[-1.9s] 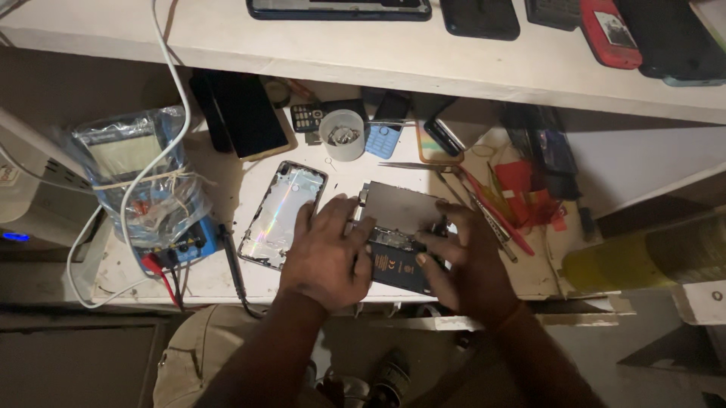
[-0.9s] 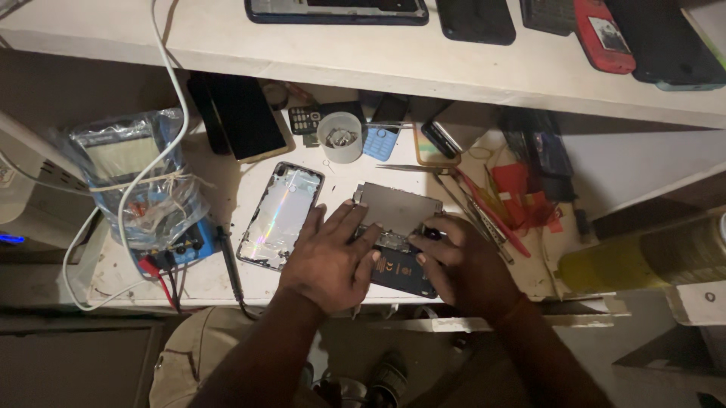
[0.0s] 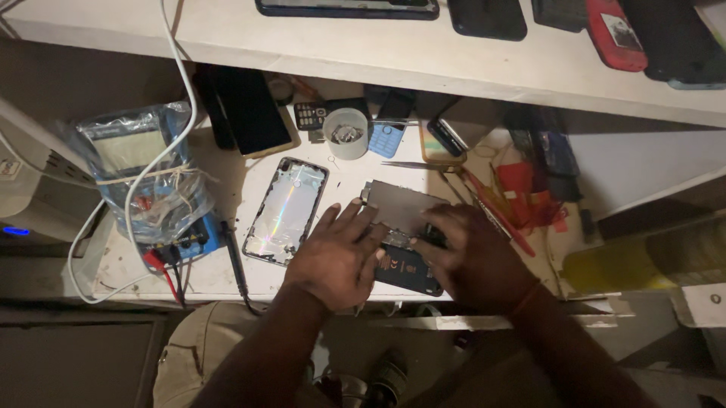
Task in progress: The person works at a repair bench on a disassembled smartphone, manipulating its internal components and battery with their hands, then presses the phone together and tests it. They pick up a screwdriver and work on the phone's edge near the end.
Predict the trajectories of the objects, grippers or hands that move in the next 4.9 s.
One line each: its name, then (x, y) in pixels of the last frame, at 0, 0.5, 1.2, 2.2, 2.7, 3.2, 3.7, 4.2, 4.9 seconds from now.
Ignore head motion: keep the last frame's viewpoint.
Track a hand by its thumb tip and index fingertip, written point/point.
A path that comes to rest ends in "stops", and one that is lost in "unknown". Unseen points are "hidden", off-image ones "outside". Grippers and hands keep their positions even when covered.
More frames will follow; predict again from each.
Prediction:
left hand: (374, 260)/(383, 223) (395, 282)/(389, 240) (393, 286)/(391, 243) (393, 289)/(388, 244) (396, 289)/(391, 243) stops
right hand: (435, 261)/(417, 244) (434, 265)/(419, 244) (448, 244)/(446, 221) (429, 264)/(424, 238) (426, 258)/(418, 238) (426, 254)/(421, 240) (423, 242)/(422, 236) (431, 261)/(423, 250) (437, 267)/(423, 246)

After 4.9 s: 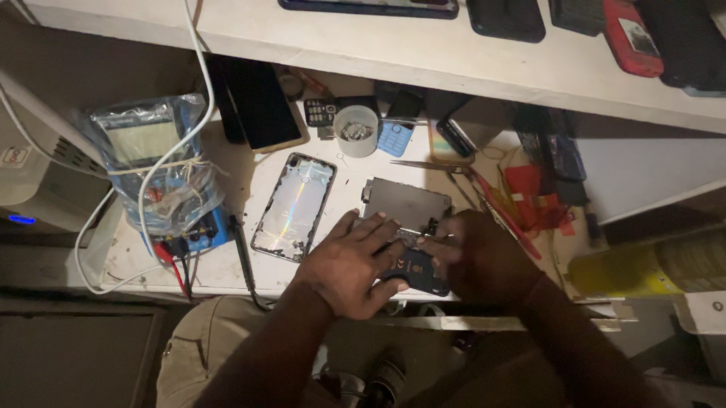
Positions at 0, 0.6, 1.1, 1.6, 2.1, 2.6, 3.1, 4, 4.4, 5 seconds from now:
right hand: (440, 267)/(427, 246) (443, 266)/(421, 243) (449, 265)/(423, 241) (444, 261)/(417, 240) (439, 259)/(418, 245) (435, 255)/(414, 239) (448, 244)/(452, 228) (433, 248)/(431, 235) (433, 247)/(445, 234) (428, 242)/(428, 233)

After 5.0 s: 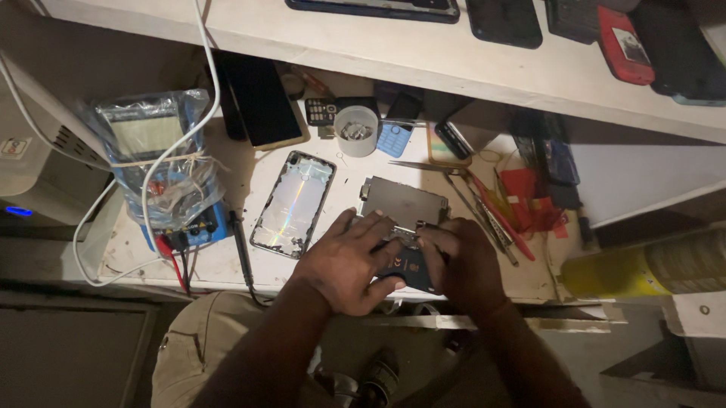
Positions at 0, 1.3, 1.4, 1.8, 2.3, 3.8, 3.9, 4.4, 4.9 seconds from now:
right hand: (424, 243)/(424, 234) (439, 272)/(423, 243) (440, 272)/(423, 242) (438, 268)/(420, 240) (422, 263)/(419, 245) (428, 243)/(429, 237) stops

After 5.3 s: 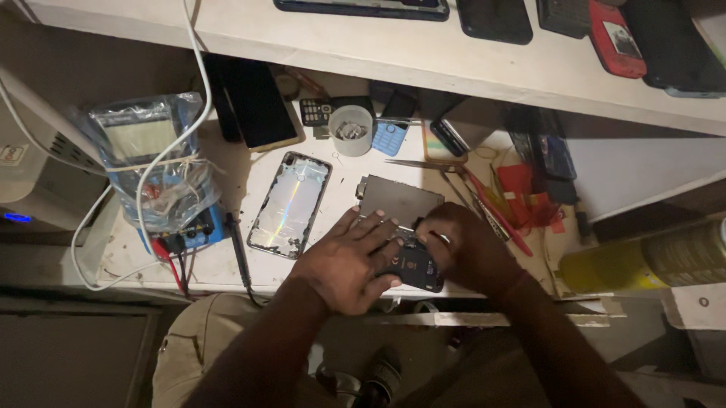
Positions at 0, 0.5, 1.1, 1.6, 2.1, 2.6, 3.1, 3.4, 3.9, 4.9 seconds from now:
left hand: (397, 284)/(396, 241) (400, 283)/(397, 241) (401, 283)/(395, 239) (400, 282)/(394, 239) (395, 284)/(393, 241) (397, 281)/(391, 239) (397, 282)/(390, 239) (388, 282)/(390, 238) (396, 279)/(392, 236) (351, 266)/(327, 210)
right hand: (423, 240)/(423, 236) (425, 248)/(421, 238) (439, 267)/(417, 241) (429, 266)/(420, 251) (411, 271)/(416, 260) (425, 257)/(417, 242) (420, 262)/(411, 245) (412, 257)/(403, 243) (455, 257)/(456, 247) (431, 204)/(437, 188)

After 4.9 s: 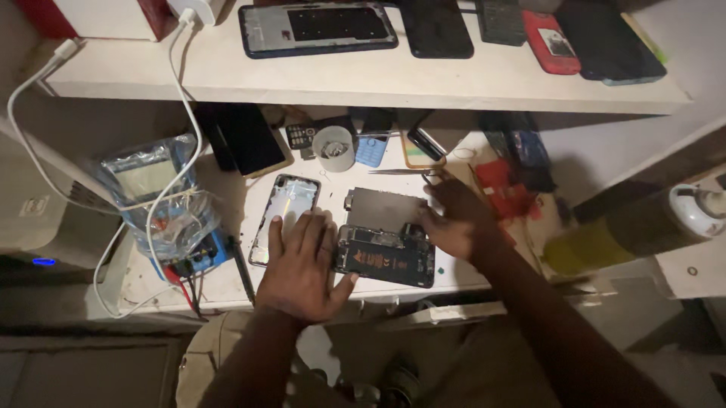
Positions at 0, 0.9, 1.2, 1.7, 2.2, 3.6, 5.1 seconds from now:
smartphone with hinged-open screen assembly: (386, 239) (393, 246) (394, 248) (392, 257) (392, 258) (383, 250) (387, 254)
left hand: (352, 275)/(324, 225) (359, 278)/(340, 227) (360, 277)/(338, 230) (362, 276)/(339, 226) (363, 276)/(337, 227) (364, 279)/(332, 228) (364, 275)/(345, 229)
right hand: (421, 208)/(425, 192) (413, 203)/(420, 205) (420, 212)/(430, 207) (416, 241)/(424, 227) (418, 247)/(413, 225) (386, 277)/(395, 224) (390, 293)/(385, 234)

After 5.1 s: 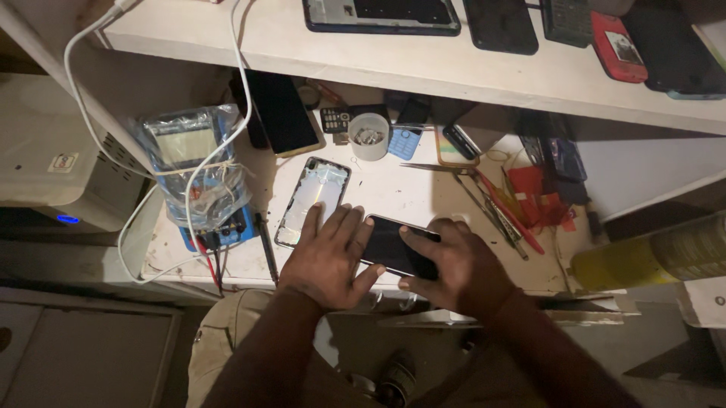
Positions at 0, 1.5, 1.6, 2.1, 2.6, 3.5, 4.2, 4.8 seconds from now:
right hand: (404, 289)/(405, 229) (424, 291)/(411, 232) (422, 292)/(411, 233) (418, 291)/(411, 234) (421, 291)/(412, 236) (417, 293)/(411, 237) (419, 288)/(411, 236) (421, 294)/(413, 240)

